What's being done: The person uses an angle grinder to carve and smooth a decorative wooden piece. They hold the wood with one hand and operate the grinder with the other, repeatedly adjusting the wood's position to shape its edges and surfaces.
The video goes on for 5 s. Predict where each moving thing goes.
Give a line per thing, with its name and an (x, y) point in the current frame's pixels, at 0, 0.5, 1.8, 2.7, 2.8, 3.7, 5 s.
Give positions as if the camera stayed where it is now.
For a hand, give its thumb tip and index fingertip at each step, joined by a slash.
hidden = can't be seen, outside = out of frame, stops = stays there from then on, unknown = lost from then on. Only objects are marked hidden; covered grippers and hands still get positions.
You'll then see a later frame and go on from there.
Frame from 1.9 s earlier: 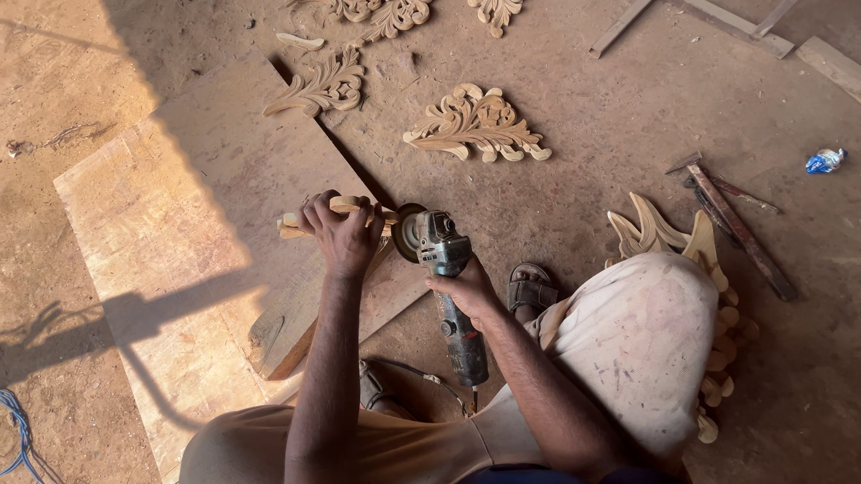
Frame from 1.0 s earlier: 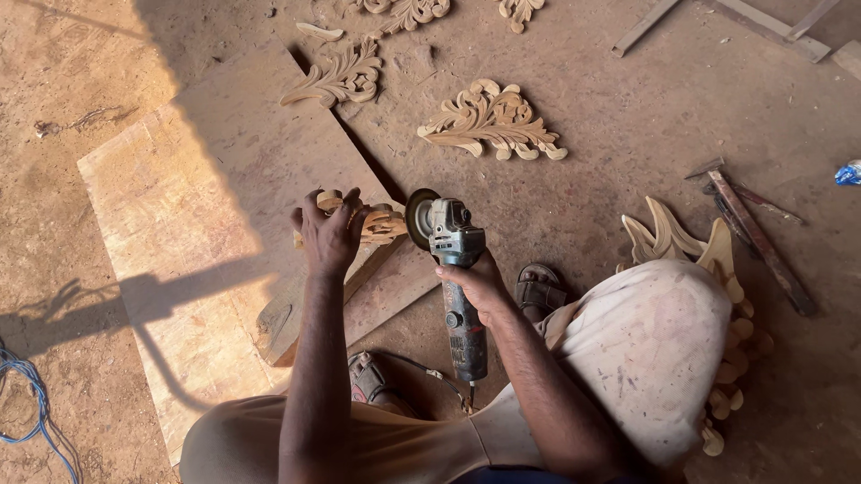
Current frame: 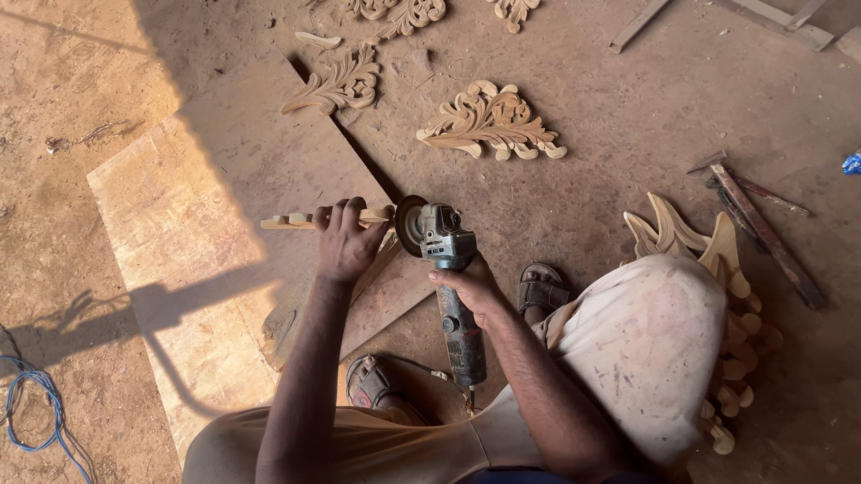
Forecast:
angle grinder: (452, 284) (452, 282) (460, 267) (424, 304) (424, 306) (424, 306) (411, 304)
carved wooden leaf ornament: (330, 219) (330, 220) (277, 232) (305, 242) (308, 243) (292, 235) (265, 241)
left hand: (379, 225)/(392, 212) (378, 222)/(384, 208) (299, 220)/(227, 202) (334, 238)/(272, 222) (338, 239)/(279, 224) (321, 230)/(254, 214) (286, 232)/(215, 222)
right hand: (433, 278)/(440, 262) (432, 274)/(441, 259) (446, 254)/(452, 245) (404, 296)/(411, 282) (402, 297)/(409, 283) (403, 297)/(409, 292) (394, 291)/(398, 291)

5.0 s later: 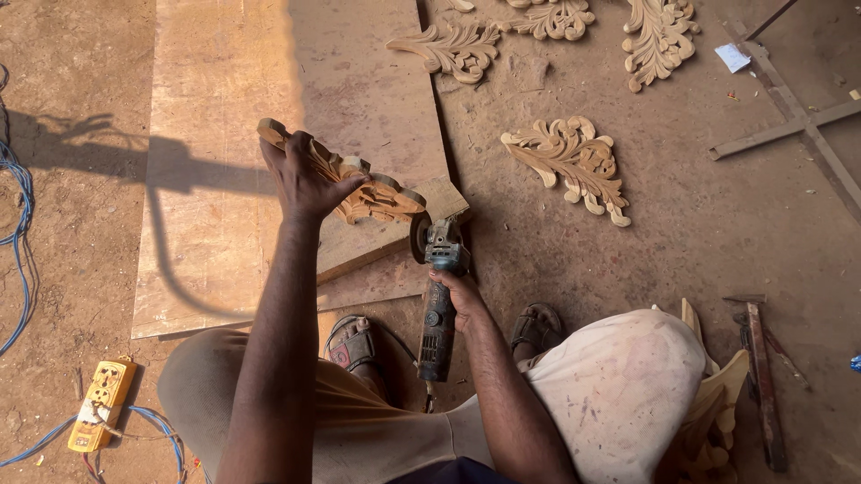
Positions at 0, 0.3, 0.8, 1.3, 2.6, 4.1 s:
angle grinder: (441, 292) (449, 289) (510, 274) (492, 281) (483, 297) (504, 276)
carved wooden leaf ornament: (344, 175) (344, 174) (371, 201) (352, 190) (362, 149) (344, 198)
left hand: (367, 175)/(309, 136) (373, 177)/(313, 131) (390, 182)/(386, 149) (382, 192)/(373, 181) (379, 176)/(381, 172) (334, 159)/(325, 159)
right hand: (433, 273)/(432, 274) (445, 269)/(443, 269) (515, 255)/(511, 254) (489, 264)/(489, 255) (478, 292)/(470, 273) (509, 260)/(489, 260)

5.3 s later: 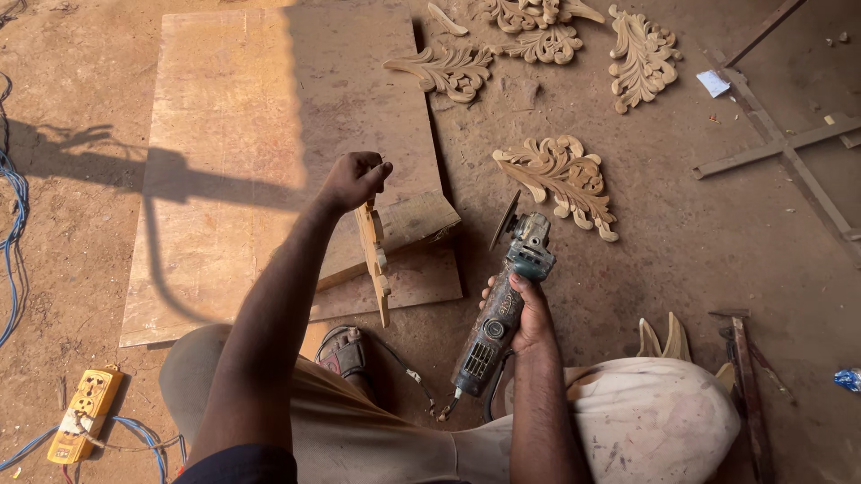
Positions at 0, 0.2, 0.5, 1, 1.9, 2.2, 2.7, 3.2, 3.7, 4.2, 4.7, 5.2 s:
angle grinder: (510, 294) (514, 296) (502, 298) (476, 301) (456, 310) (482, 307) (497, 313) (483, 314) (482, 308) (527, 312) (517, 304) (502, 305)
carved wooden leaf ornament: (371, 242) (392, 233) (387, 234) (387, 219) (396, 216) (406, 220) (425, 220) (427, 217) (409, 210) (338, 252) (344, 243) (333, 232)
left hand: (387, 160)/(378, 174) (390, 163)/(379, 176) (401, 177)/(381, 184) (414, 197)/(384, 195) (442, 223)/(411, 211) (463, 219)/(434, 210) (491, 234)/(465, 220) (462, 221)/(430, 211) (409, 180)/(386, 183) (403, 201)/(388, 192) (316, 290)/(322, 264) (298, 238)/(297, 240)
right hand: (515, 277)/(502, 275) (517, 281)/(510, 275) (504, 283)/(501, 276) (463, 290)/(467, 278) (448, 297)/(446, 288) (466, 298)/(472, 281) (480, 305)/(489, 284) (474, 302)/(476, 289) (476, 294)/(476, 285) (531, 296)/(526, 290) (521, 288)/(520, 284) (495, 290)/(499, 285)

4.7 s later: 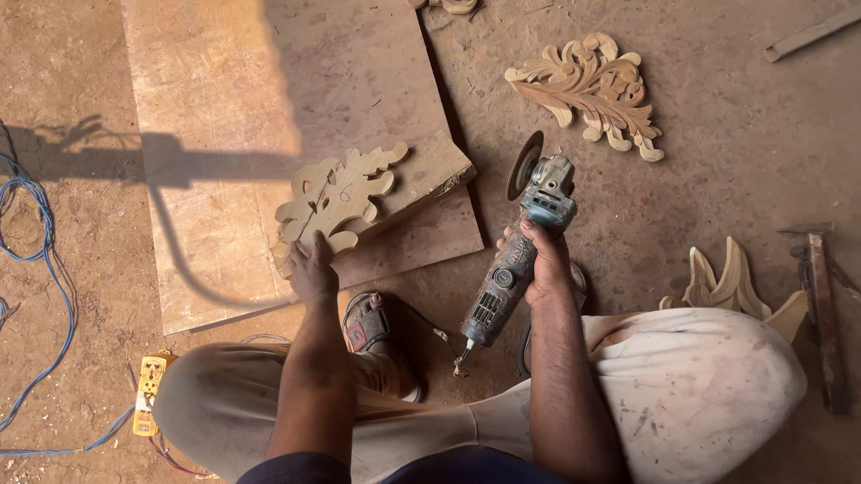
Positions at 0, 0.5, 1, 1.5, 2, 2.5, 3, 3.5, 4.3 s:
angle grinder: (525, 242) (507, 246) (485, 256) (487, 256) (490, 253) (513, 230) (532, 224) (498, 233) (503, 235)
carved wooden leaf ornament: (336, 199) (307, 200) (320, 208) (319, 212) (317, 211) (339, 126) (366, 89) (402, 66) (426, 73)
left hand: (321, 254)/(318, 227) (268, 217)/(270, 219) (283, 223)/(281, 220) (286, 223)/(280, 219) (289, 224)/(278, 222) (277, 186)/(276, 165) (292, 162)/(288, 130) (339, 157)/(332, 123) (360, 163)/(357, 127)
right hand: (526, 224)/(527, 216) (496, 232)/(501, 223) (472, 245)/(478, 240) (473, 244)/(478, 240) (476, 242)/(481, 237) (508, 213)/(507, 204) (518, 217)/(534, 193) (477, 238)/(490, 202) (480, 234)/(498, 200)

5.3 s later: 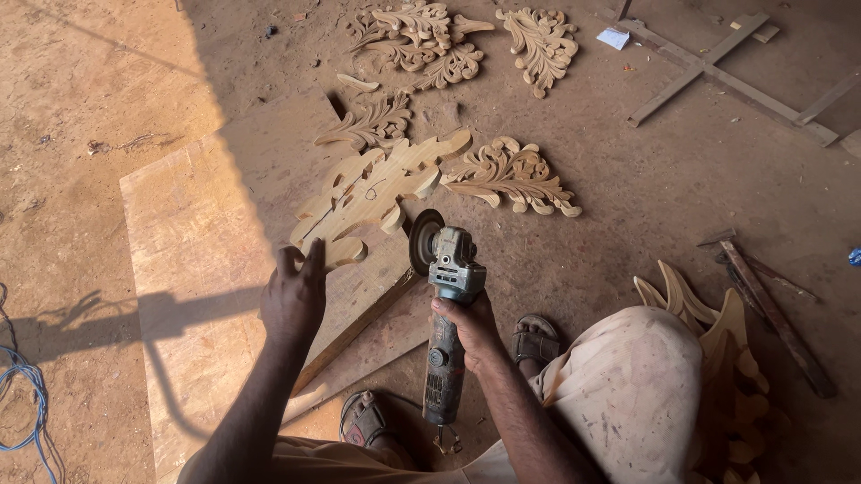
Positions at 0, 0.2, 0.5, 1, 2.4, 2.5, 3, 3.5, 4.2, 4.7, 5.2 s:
angle grinder: (449, 309) (461, 299) (468, 289) (482, 288) (483, 287) (485, 286) (480, 287) (472, 279) (486, 279) (473, 285) (462, 276)
carved wooden leaf ornament: (373, 192) (368, 194) (372, 205) (378, 206) (313, 171) (313, 172) (319, 206) (339, 285) (356, 295) (332, 249) (300, 237)
left hand: (323, 270)/(319, 243) (322, 270)/(317, 244) (328, 275)/(323, 249) (330, 279)/(326, 253) (286, 248)/(319, 261) (285, 247)/(319, 259) (301, 255)/(328, 272) (351, 305)/(361, 319) (401, 268)/(379, 241) (318, 224)/(294, 227) (293, 221)/(268, 230)
right hand: (434, 305)/(442, 289) (449, 295)/(458, 277) (449, 292)/(468, 259) (469, 282)/(484, 263) (471, 280)/(494, 255) (474, 280)/(496, 258) (469, 281)/(491, 255) (462, 275)/(482, 252) (470, 269)/(491, 257) (463, 276)/(478, 261) (450, 267)/(464, 250)

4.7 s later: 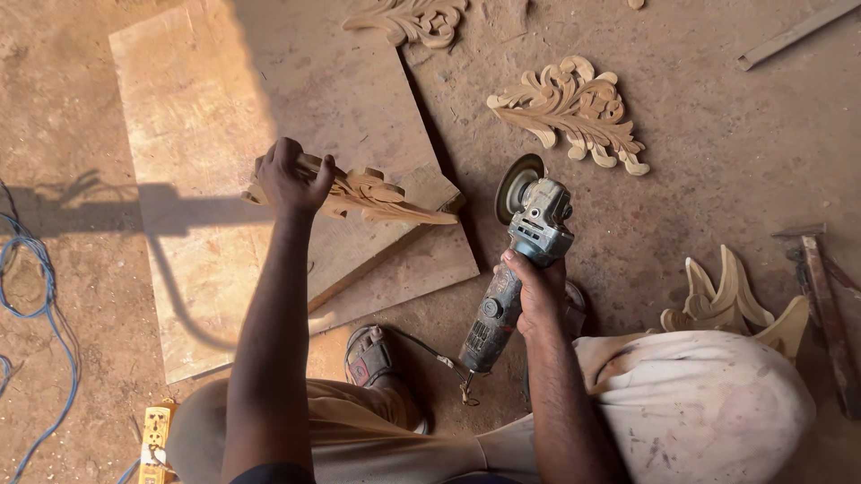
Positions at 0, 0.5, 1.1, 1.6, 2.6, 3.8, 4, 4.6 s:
angle grinder: (518, 266) (510, 263) (477, 271) (475, 270) (479, 279) (485, 287) stops
carved wooden leaf ornament: (347, 192) (308, 187) (300, 188) (326, 195) (344, 174) (348, 171) (349, 170) (316, 166)
left hand: (330, 159)/(300, 160) (299, 165)/(266, 175) (374, 170)/(334, 180) (420, 184)/(382, 183) (363, 184)/(316, 189) (320, 195)/(277, 192) (319, 189)/(273, 187) (358, 164)/(312, 158)
right hand: (508, 255)/(528, 234) (497, 253)/(516, 228) (452, 269)/(470, 240) (451, 268)/(481, 242) (464, 273)/(472, 247) (475, 286)/(472, 250) (481, 277)/(466, 253) (493, 272)/(458, 254)

